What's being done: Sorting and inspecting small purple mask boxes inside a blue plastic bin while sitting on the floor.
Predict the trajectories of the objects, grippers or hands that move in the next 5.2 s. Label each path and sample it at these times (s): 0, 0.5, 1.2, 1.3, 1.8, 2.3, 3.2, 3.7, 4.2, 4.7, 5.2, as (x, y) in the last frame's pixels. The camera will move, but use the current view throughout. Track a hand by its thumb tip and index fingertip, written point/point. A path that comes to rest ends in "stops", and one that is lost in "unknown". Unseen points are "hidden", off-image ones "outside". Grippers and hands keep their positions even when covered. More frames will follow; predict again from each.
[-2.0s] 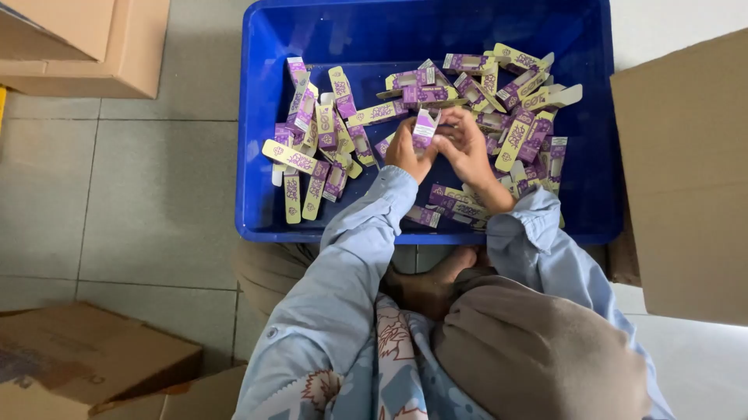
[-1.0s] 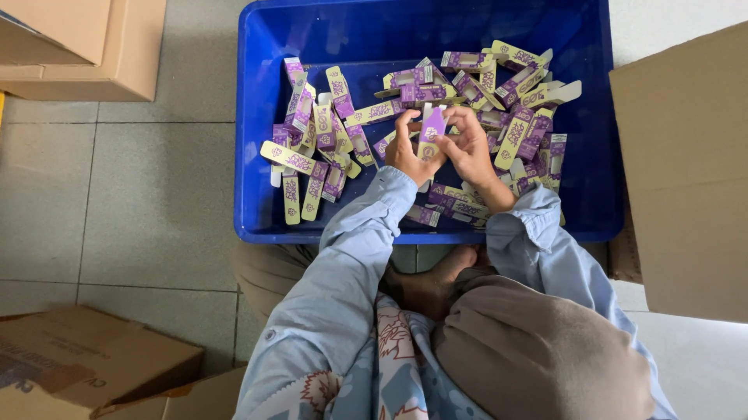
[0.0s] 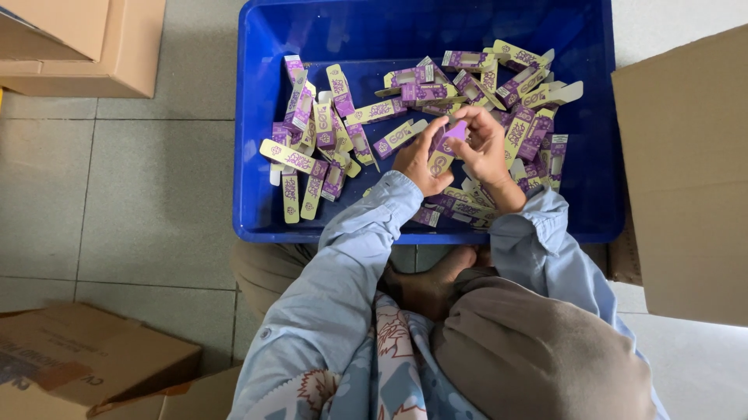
purple and yellow mask box: (445, 146) (445, 148) (438, 150) (436, 150) (440, 150) (438, 149) (436, 152) (435, 153) (416, 137) (435, 149) (435, 158)
left hand: (451, 172)/(446, 117) (450, 170)/(449, 120) (451, 162)/(446, 132) (448, 160)/(441, 134) (452, 163)/(442, 151) (452, 164)/(442, 146) (448, 164)/(444, 152) (449, 166)/(439, 155) (438, 143)/(417, 122) (449, 158)/(437, 143) (451, 166)/(439, 152)
right hand: (445, 139)/(454, 114) (439, 139)/(473, 99) (435, 148)/(459, 129) (434, 148)/(450, 133) (452, 152)/(448, 156) (446, 152)/(445, 137) (444, 151)/(450, 145) (457, 129)/(446, 126) (447, 143)/(436, 130) (436, 149)/(439, 141) (440, 155)/(447, 155)

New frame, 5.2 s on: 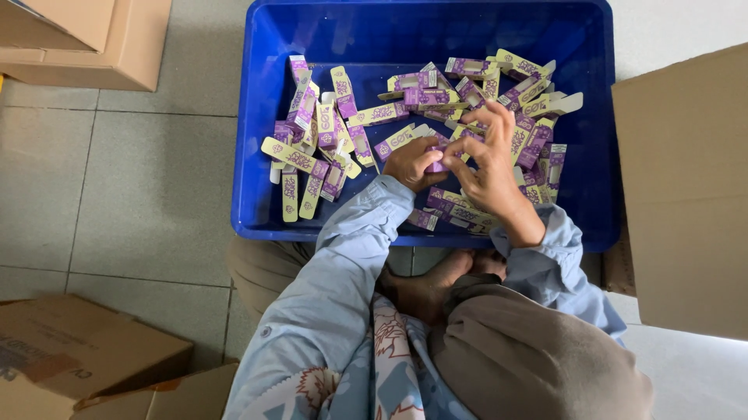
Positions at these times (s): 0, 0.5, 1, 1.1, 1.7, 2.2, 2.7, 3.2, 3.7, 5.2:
purple and yellow mask box: (437, 159) (411, 152) (406, 148) (411, 142) (447, 132) (443, 125) (450, 126) (452, 136) (454, 137) (285, 96)
left hand: (452, 167)/(440, 153) (400, 118)/(413, 135) (388, 127)/(407, 134) (391, 131)/(409, 136) (424, 120)/(422, 123) (417, 122)/(412, 117) (447, 141)/(446, 126) (458, 150)/(447, 134) (456, 150)/(448, 133) (311, 98)/(282, 135)
right hand: (442, 156)/(450, 156) (459, 138)/(459, 136) (418, 179)/(417, 166) (421, 173)/(419, 156) (476, 132)/(461, 126) (450, 162)/(445, 143) (471, 135)/(449, 127) (474, 127)/(469, 152) (472, 126)/(456, 148) (450, 166)/(450, 151)

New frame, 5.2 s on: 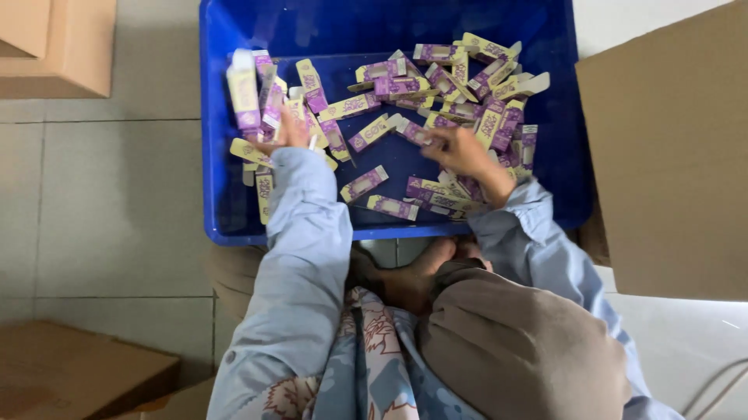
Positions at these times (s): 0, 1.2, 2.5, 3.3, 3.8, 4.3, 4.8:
purple and yellow mask box: (372, 132) (382, 118) (365, 127) (342, 129) (380, 143) (384, 123) (388, 127)
bunch of flat purple and yellow mask boxes: (439, 195) (446, 128) (433, 145) (537, 117) hidden hidden hidden
left hand: (272, 93)/(246, 134) (375, 120)/(370, 126) (354, 113)/(362, 124) (318, 107)/(348, 112) (393, 136)/(388, 127) (401, 138)/(389, 138) (402, 156)/(387, 125)
right hand: (422, 154)/(421, 139) (455, 119)/(463, 111) (441, 146)/(433, 137) (560, 104)/(557, 89) (404, 120)/(403, 111) (401, 123)/(401, 130) (388, 129)/(400, 103)

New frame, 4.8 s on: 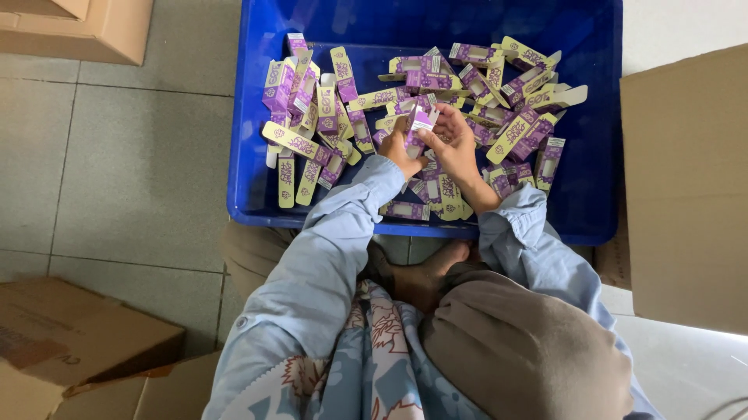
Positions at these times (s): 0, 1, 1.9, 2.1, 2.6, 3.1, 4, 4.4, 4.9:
purple and yellow mask box: (420, 126) (417, 130) (421, 138) (420, 138) (422, 144) (420, 148) (421, 133) (426, 128) (422, 134)
left hand: (426, 158)/(415, 125) (422, 155)/(422, 128) (419, 167)/(424, 146) (421, 167)/(421, 150) (416, 174)/(429, 147) (413, 168)/(425, 150) (423, 159)/(418, 113) (437, 142)/(428, 107) (429, 144)/(425, 122)
right hand: (418, 129)/(433, 105) (421, 135)/(429, 113) (421, 136)/(444, 112) (417, 140)/(426, 119) (438, 144)/(436, 130) (435, 139)/(440, 137) (426, 136)/(425, 134) (435, 132)/(443, 117) (434, 138)/(433, 118)

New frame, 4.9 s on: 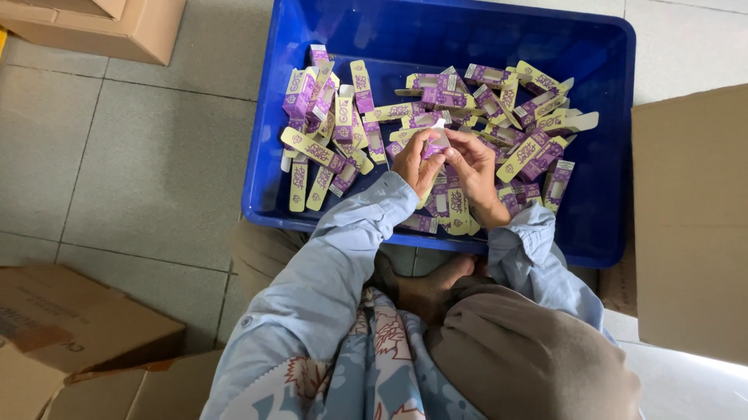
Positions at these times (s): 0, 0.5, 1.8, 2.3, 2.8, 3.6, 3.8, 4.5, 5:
purple and yellow mask box: (435, 146) (434, 149) (436, 155) (436, 157) (437, 157) (428, 148) (408, 153) (416, 153) (408, 147)
left hand: (442, 156)/(439, 134) (441, 158)/(436, 132) (443, 174)/(440, 134) (428, 176)/(437, 138) (424, 175)/(438, 141) (429, 162)/(435, 130) (409, 130)/(403, 126) (409, 126)/(421, 135) (391, 127)/(402, 136)
right hand: (446, 150)/(446, 131) (441, 152)/(444, 135) (445, 148)/(446, 138) (443, 149)/(445, 138) (447, 148)/(445, 140) (453, 154)/(434, 137) (444, 154)/(439, 128) (420, 166)/(429, 145) (425, 166)/(425, 149)

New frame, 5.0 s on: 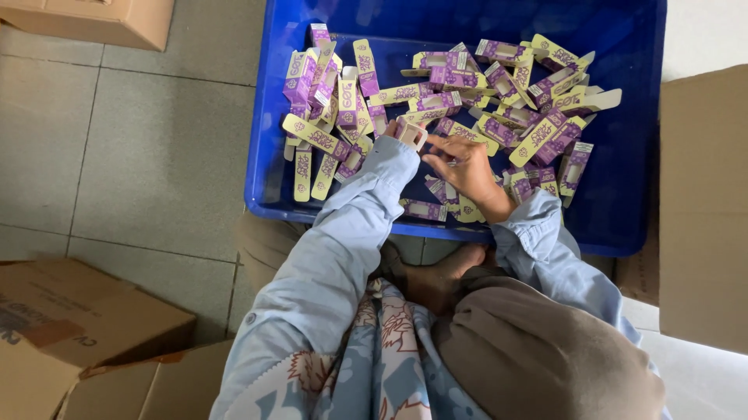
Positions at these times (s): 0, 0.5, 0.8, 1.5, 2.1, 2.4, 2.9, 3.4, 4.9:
purple and yellow mask box: (410, 135) (443, 126) (426, 117) (440, 141) (433, 145) (435, 143) (435, 144) (331, 91) (338, 90)
left hand: (393, 114)/(405, 123) (412, 114)/(424, 127) (401, 106)/(414, 115) (416, 113)/(435, 114) (417, 119)/(429, 126) (413, 117)/(430, 121) (415, 121)/(423, 131) (333, 117)/(353, 119) (423, 154)/(422, 149)
right hand: (427, 155)/(427, 137) (446, 134)/(454, 112) (437, 143)/(450, 127) (428, 155)/(441, 145) (434, 154)/(447, 166) (438, 159)/(447, 157) (432, 154)/(443, 154) (519, 156)/(511, 151) (441, 170)/(462, 164)

